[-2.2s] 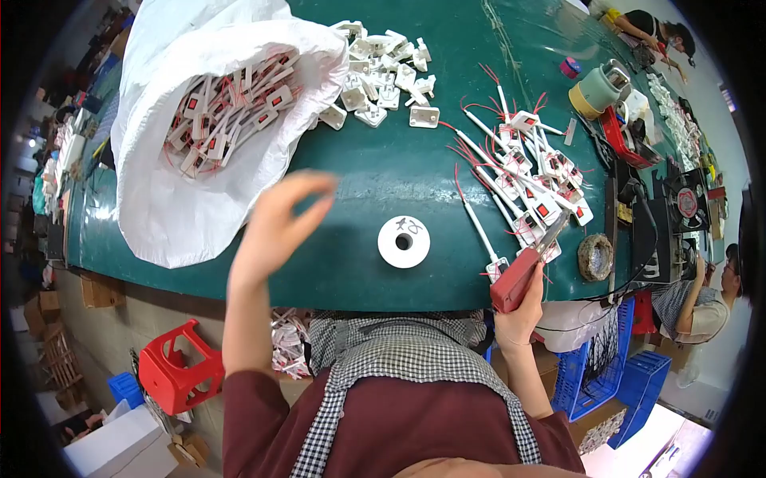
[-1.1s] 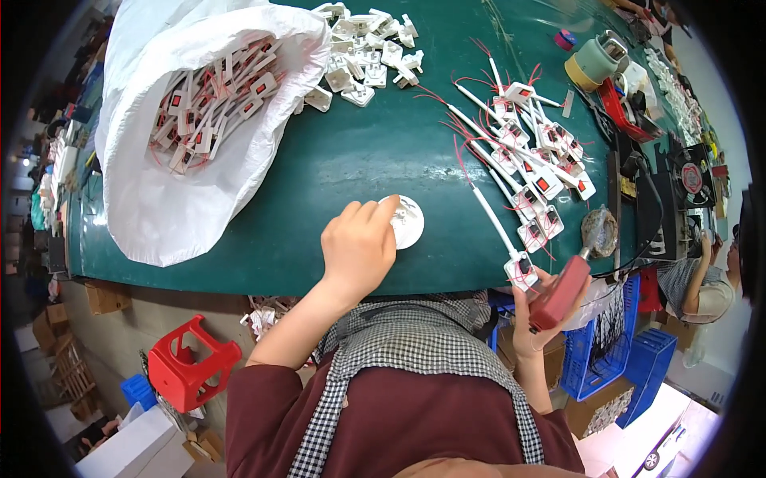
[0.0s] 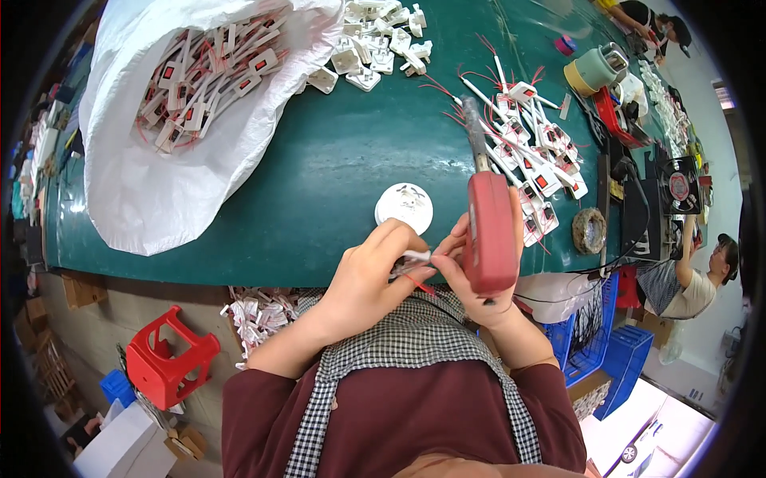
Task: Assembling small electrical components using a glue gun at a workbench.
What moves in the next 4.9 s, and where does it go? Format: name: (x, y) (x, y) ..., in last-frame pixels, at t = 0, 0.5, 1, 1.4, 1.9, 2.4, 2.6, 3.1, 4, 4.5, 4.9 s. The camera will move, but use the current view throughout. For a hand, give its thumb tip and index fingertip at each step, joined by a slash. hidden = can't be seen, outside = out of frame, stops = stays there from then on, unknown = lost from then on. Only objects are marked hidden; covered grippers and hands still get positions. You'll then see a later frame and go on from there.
red soldering gun: (491, 227) (475, 215) (536, 276) (521, 307) (512, 304) (509, 309) (505, 305) (503, 308) (448, 188) (451, 203) (542, 274)
white switch housing with stem and red wires: (409, 262) (374, 248) (385, 224) hidden hidden hidden hidden hidden hidden hidden (379, 197)
left hand: (421, 266)/(421, 244) (400, 258)/(401, 250) (395, 216)/(390, 211) stops
right hand: (433, 260)/(502, 186) (416, 253)/(480, 174) (489, 311)/(502, 249) (478, 330)/(489, 283) (471, 331)/(484, 281) (468, 330)/(482, 287) (464, 325)/(486, 274) (464, 330)/(483, 279) (414, 236)/(452, 147) (406, 240)/(471, 165) (486, 298)/(506, 242)

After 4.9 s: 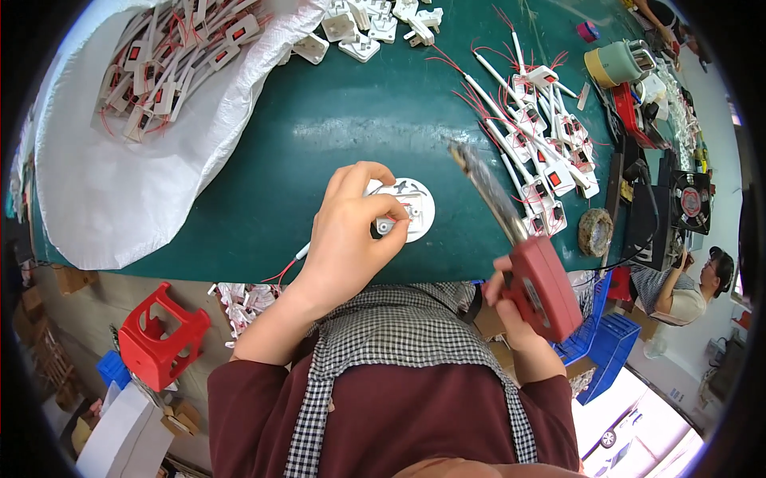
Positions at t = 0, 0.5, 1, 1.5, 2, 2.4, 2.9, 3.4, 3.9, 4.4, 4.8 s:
red soldering gun: (545, 283) (546, 316) (539, 310) (531, 324) (529, 326) (534, 326) (590, 307) (624, 276) (642, 294) (596, 186) (595, 164)
white square plug base: (405, 215) (403, 216) (401, 215) (402, 217) (402, 216) (401, 215) (390, 211) (389, 206) (389, 217) (220, 337) hidden
white switch housing with stem and red wires: (372, 190) (371, 193) (370, 192) (374, 191) (374, 190) (373, 189) (362, 187) (363, 184) (356, 196) (213, 342) hidden
left hand: (397, 226)/(396, 218) (399, 224)/(396, 221) (396, 227)/(396, 223) (401, 227)/(400, 223) (401, 228)/(402, 224) (400, 228)/(402, 224) (389, 224)/(387, 218) (384, 225)/(383, 211) (385, 238)/(390, 193) (231, 350)/(220, 321) (338, 61)/(349, 26)
right hand: (484, 302)/(510, 244) (498, 336)/(501, 314) (500, 338)/(501, 298) (490, 346)/(508, 292) (486, 345)/(509, 291) (491, 344)/(502, 306) (564, 323)/(576, 287) (613, 274)/(613, 271) (615, 285)/(643, 267) (570, 190)/(624, 171) (577, 178)/(623, 154)

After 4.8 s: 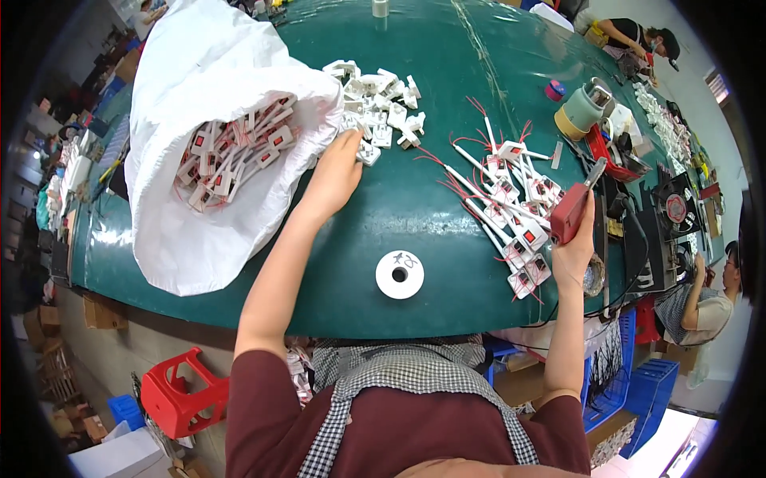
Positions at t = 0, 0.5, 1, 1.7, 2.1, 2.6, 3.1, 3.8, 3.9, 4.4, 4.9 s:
red soldering gun: (570, 212) (569, 225) (606, 244) (584, 291) (479, 321) (473, 277) (466, 273) (468, 276) (459, 276) (524, 335) (517, 362)
white square plug base: (351, 131) (377, 234) (391, 260) (399, 270) stops
white switch housing with stem and red wires: (541, 222) (541, 222) (575, 246) (520, 284) (427, 294) (407, 308) (392, 304) (375, 303) (374, 302) (383, 281) hidden
left hand: (353, 163)/(359, 135) (375, 217)/(376, 217) (376, 246)/(375, 255) (383, 273)/(377, 271) (426, 330)/(431, 287) (426, 331)/(423, 274) (402, 304)/(414, 302) (406, 310)/(403, 304) (402, 305)/(399, 299) (394, 272)/(392, 269) (398, 270)/(394, 271)
right hand: (558, 230)/(592, 192) (554, 237)/(586, 203) (581, 247)/(625, 223) (527, 287)/(604, 254) (441, 320)/(468, 291) (421, 311)/(482, 240) (411, 306)/(465, 236) (415, 303)/(475, 233) (417, 301)/(470, 231) (479, 369)/(486, 317) (474, 381)/(474, 360)

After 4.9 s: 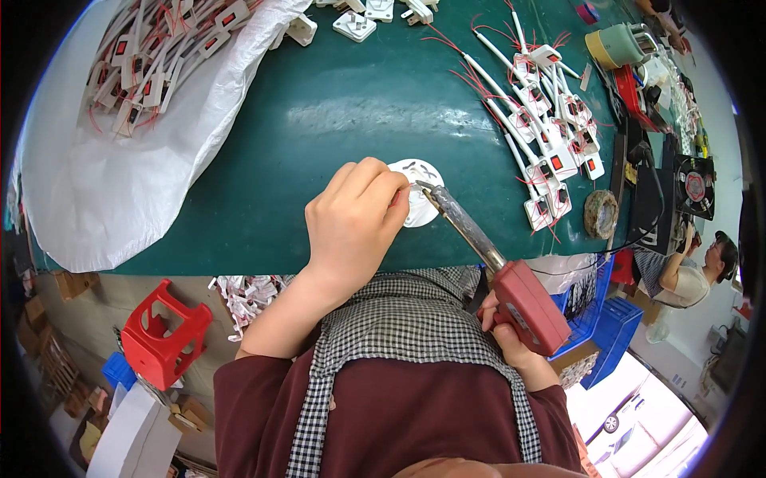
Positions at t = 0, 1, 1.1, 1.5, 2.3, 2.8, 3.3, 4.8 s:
red soldering gun: (529, 305) (524, 303) (523, 303) (519, 304) (483, 156) (462, 197) (462, 198) (546, 305)
white switch housing with stem and red wires: hidden hidden hidden hidden (382, 203) (349, 192) hidden (379, 180)
left hand: (401, 189)/(398, 191) (404, 193)/(400, 194) (404, 193)/(400, 194) (404, 193)/(399, 194) (395, 188)/(392, 185) (383, 188)/(381, 177) (399, 207)/(401, 199) (404, 211)/(401, 204)
right hand: (479, 320)/(482, 296) (475, 317)/(485, 287) (475, 318)/(485, 287) (472, 323)/(490, 278) (440, 207)/(471, 111) (407, 215)/(497, 156) (405, 220)/(494, 158) (504, 324)/(516, 280)

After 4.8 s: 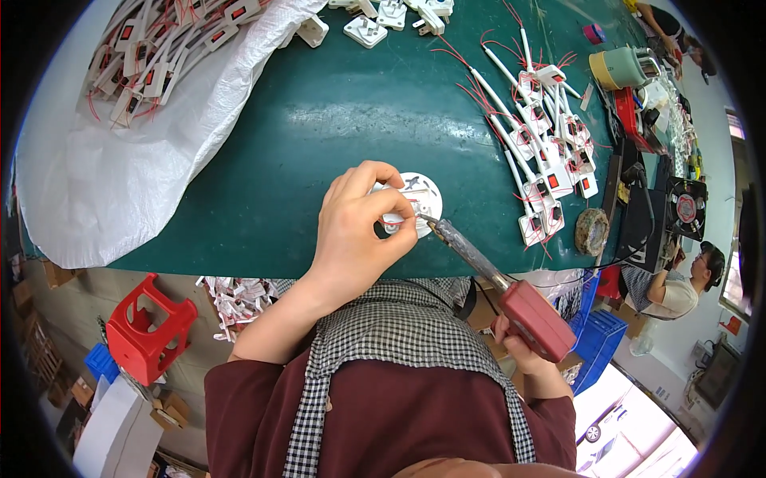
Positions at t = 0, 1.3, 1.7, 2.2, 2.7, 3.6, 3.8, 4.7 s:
red soldering gun: (535, 318) (549, 309) (616, 314) (557, 215) (535, 190) (536, 262) (555, 276) (497, 226)
white square plug base: (406, 210) (406, 209) (395, 208) (261, 260) hidden hidden hidden hidden
white switch housing with stem and red wires: (379, 190) (375, 185) (377, 187) (248, 257) hidden hidden hidden hidden
white square plug base: (365, 7) (365, 7) (365, 7) (365, 7) (365, 7) (396, 189) (401, 197) (414, 214)
white switch housing with stem and red wires: hidden hidden hidden hidden hidden (510, 250) (525, 260) (398, 261)
left hand: (402, 222)/(400, 215) (401, 218)/(396, 213) (397, 223)/(395, 198) (284, 270)/(261, 235) (310, 130)/(310, 91) (389, 207)/(391, 202) (402, 223)/(405, 216) (418, 267)/(421, 251)
right hand: (493, 335)/(506, 293) (527, 340)/(522, 278) (608, 322)/(604, 292) (543, 223)/(592, 206) (528, 206)/(565, 177) (496, 258)/(570, 255) (512, 269)/(593, 271) (425, 264)/(524, 185)

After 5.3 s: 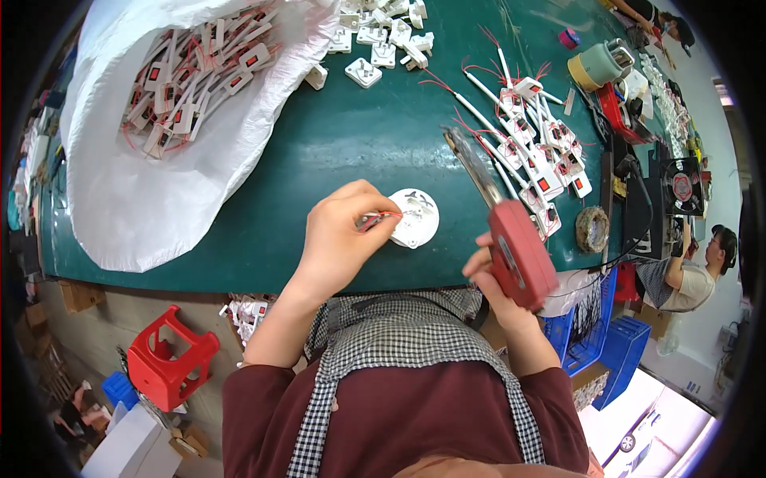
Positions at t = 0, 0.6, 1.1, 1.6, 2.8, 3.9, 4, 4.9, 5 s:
red soldering gun: (521, 251) (529, 318) (524, 315) (518, 314) (527, 211) (451, 206) (477, 216) (558, 305) (558, 308)
white switch housing with stem and red wires: (369, 221) hidden hidden hidden hidden (362, 202) (367, 202) (391, 202) (390, 203)
left hand: (390, 217)/(391, 212) (397, 223)/(396, 220) (396, 227)/(398, 222) (396, 228)/(397, 223) (395, 224)/(391, 221) (389, 240)/(392, 233) (395, 235)/(395, 230) (401, 232)/(402, 226) (402, 233)/(402, 227)
right hand: (472, 276)/(511, 210) (483, 337)/(488, 302) (479, 337)/(482, 313) (475, 337)/(481, 303) (464, 250)/(479, 200) (415, 240)/(478, 172) (433, 248)/(492, 180) (516, 333)/(521, 288) (518, 338)/(516, 299)

